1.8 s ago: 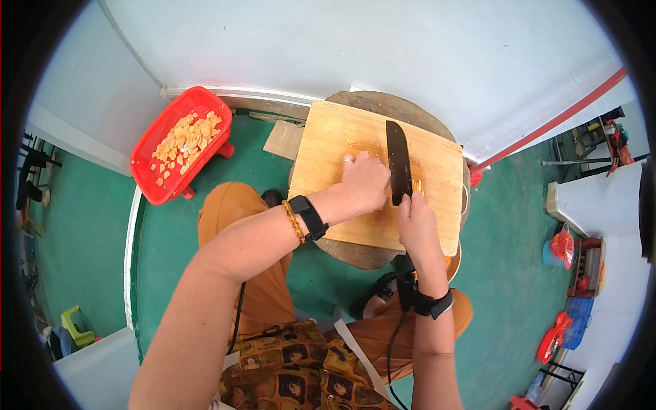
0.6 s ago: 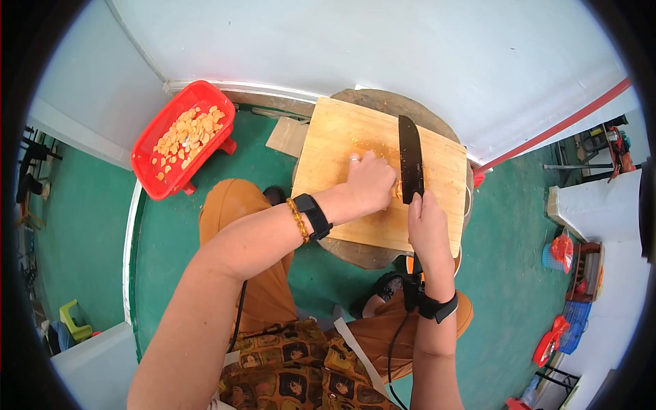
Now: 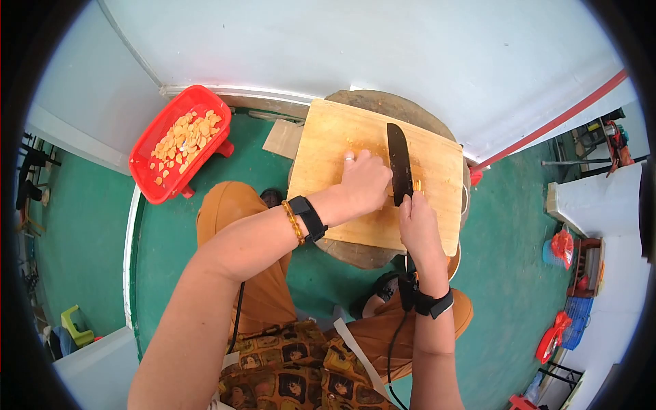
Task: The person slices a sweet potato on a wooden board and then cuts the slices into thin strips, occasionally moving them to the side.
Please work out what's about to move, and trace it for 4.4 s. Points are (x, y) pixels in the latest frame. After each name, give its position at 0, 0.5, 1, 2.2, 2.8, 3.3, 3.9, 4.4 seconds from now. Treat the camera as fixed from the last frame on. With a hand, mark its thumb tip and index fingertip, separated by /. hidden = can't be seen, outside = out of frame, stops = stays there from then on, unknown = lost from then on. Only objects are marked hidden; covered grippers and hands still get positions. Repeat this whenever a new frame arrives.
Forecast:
left hand: (378, 191)/(380, 189) (376, 190)/(380, 190) (378, 188)/(380, 188) (371, 171)/(372, 171) (370, 170)/(370, 171) (370, 192)/(366, 190) (377, 196)/(370, 193) (381, 200)/(375, 189)

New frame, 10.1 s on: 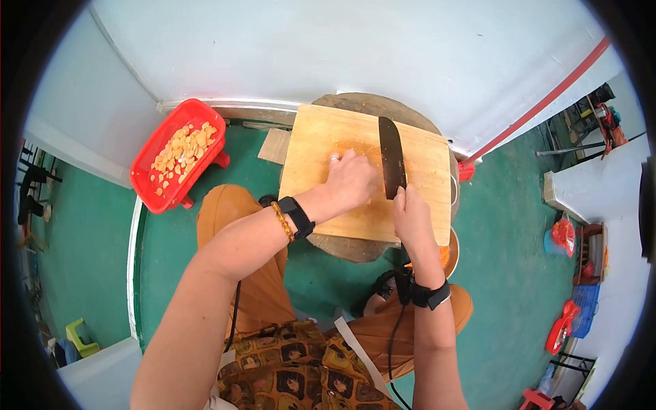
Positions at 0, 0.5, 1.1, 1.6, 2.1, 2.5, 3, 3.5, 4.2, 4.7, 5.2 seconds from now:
left hand: (368, 188)/(368, 186) (374, 188)/(371, 182) (368, 185)/(368, 185) (367, 184)/(367, 183) (367, 184)/(366, 184) (366, 184)/(367, 185) (370, 188)/(366, 188) (354, 139)/(349, 140) (349, 124)/(349, 125) (353, 123)/(353, 125) (362, 128)/(358, 125)
right hand: (398, 190)/(399, 198) (397, 191)/(400, 199) (391, 188)/(395, 198) (391, 184)/(393, 193) (387, 184)/(391, 190) (395, 180)/(393, 186) (395, 187)/(396, 173) (399, 182)/(405, 168) (394, 186)/(401, 172) stops

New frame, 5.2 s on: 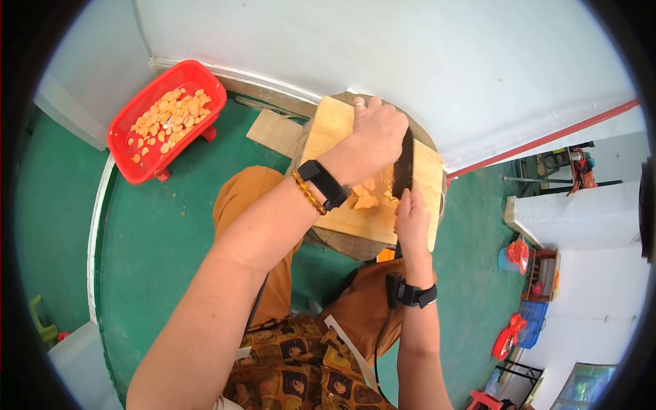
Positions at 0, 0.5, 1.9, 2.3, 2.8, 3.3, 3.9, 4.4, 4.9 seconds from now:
left hand: (395, 139)/(390, 135) (396, 140)/(391, 135) (399, 139)/(394, 135) (398, 139)/(392, 136) (398, 139)/(393, 136) (393, 159)/(390, 158) (384, 188)/(380, 187) (386, 194)/(382, 191) (394, 191)/(393, 189)

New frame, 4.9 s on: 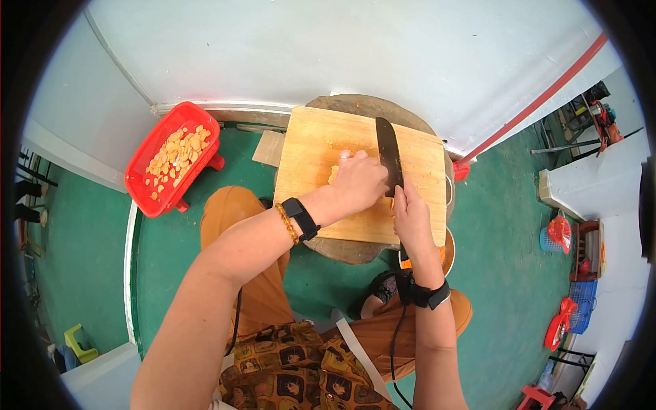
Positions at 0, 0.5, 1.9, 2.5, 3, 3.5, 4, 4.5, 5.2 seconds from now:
black kitchen knife: (392, 170) (399, 166) (410, 169) (410, 177) (378, 192) (386, 186) (384, 181) (373, 178) (372, 173)
sweet potato slices: (349, 197) (349, 197) (349, 197) (349, 197) (359, 200) (355, 210) stops
left hand: (379, 186)/(378, 183) (375, 178)/(373, 178) (405, 169)/(405, 164) (377, 154)/(374, 147) (358, 203)/(355, 194) (360, 196)/(357, 191) (359, 184)/(355, 180) stops
right hand: (399, 191)/(398, 175) (406, 187)/(403, 172) (421, 191)/(411, 182) (420, 198)/(414, 186) (389, 219)/(393, 199) (395, 210)/(398, 192) (391, 209)/(397, 190) (380, 205)/(386, 182) (381, 194)/(385, 172)

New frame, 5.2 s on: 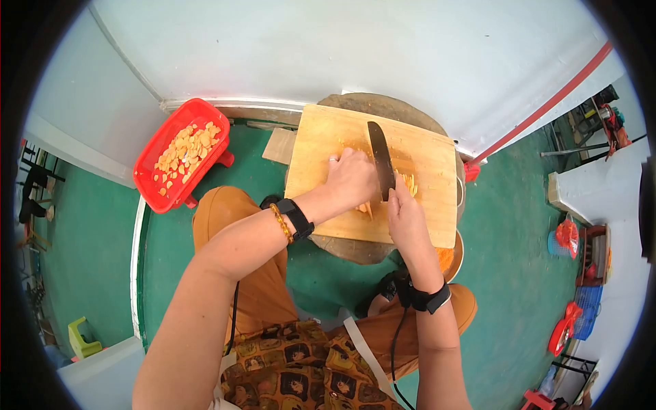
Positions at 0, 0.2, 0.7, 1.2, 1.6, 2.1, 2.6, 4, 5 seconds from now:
black kitchen knife: (384, 173) (390, 167) (389, 165) (385, 167) (391, 172) (396, 174) (399, 164) (397, 164) (411, 165)
sweet potato slices: (364, 207) (362, 206) (354, 196) (354, 196) (354, 196) (354, 196) (361, 204) (358, 204) (368, 206)
left hand: (368, 185)/(368, 184) (366, 185)/(367, 183) (362, 183)/(361, 182) (357, 164)/(355, 164) (349, 157)/(345, 154) (365, 168)/(362, 165) (372, 188)/(372, 182) (369, 183)/(370, 182) (378, 186)/(375, 181)
right hand: (393, 194)/(397, 172) (396, 191)/(401, 171) (394, 190)/(400, 170) (393, 193)/(398, 176) (399, 196)/(404, 177) (405, 195)/(408, 176) (407, 189)/(409, 168) (403, 190)/(405, 172) (419, 187)/(420, 166)

